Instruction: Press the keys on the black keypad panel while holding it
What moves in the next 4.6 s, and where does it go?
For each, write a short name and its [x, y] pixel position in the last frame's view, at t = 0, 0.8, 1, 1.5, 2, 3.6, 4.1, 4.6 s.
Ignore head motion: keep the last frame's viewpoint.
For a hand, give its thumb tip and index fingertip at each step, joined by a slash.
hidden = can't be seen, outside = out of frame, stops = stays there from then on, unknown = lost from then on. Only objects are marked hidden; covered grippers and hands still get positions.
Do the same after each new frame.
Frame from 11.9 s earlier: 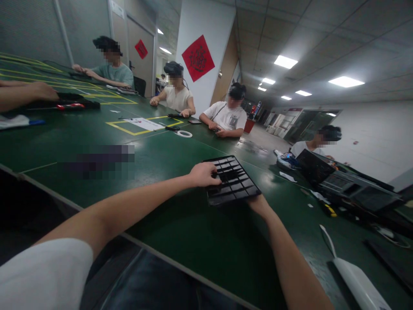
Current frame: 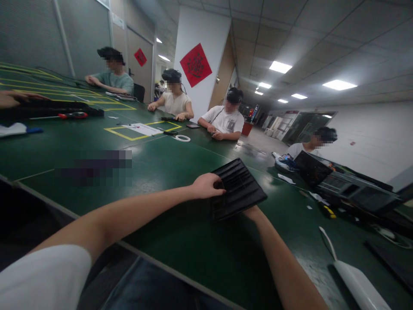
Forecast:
black keypad panel: [236, 189] [174, 158] [199, 161] [230, 190] stops
small black mouse: hidden [282, 207] [254, 195] hidden hidden hidden hidden hidden
left hand: [224, 189]/[218, 184] [179, 160]/[170, 159] [196, 164]/[190, 165] [222, 192]/[221, 185] [203, 172]/[205, 171] [219, 186]/[216, 189] [215, 177]/[216, 178] [222, 200]/[221, 185]

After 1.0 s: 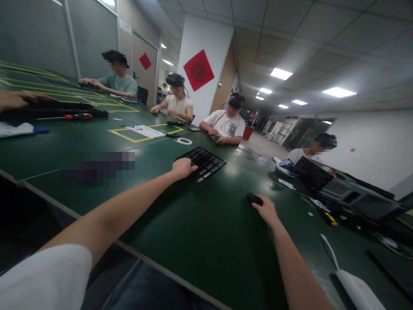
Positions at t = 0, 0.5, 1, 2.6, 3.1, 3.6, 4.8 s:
black keypad panel: [201, 164] [232, 194] [231, 193] [232, 193] [232, 193] [232, 193] [191, 164]
small black mouse: [255, 200] hidden hidden hidden hidden hidden [263, 203]
left hand: [198, 168]/[192, 168] [224, 196]/[222, 189] [205, 176]/[207, 174] [221, 190]/[217, 193] [217, 181]/[218, 182] [224, 205]/[222, 189] [192, 169]/[182, 166]
right hand: [255, 203]/[257, 196] [229, 199]/[228, 188] [229, 202]/[229, 191] unknown

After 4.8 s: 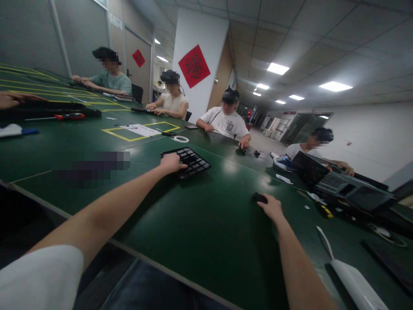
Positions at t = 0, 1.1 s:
black keypad panel: [187, 163] [228, 189]
left hand: [189, 167]/[179, 165] [206, 178]/[208, 174]
right hand: [259, 202]/[261, 196] [225, 193]/[223, 184]

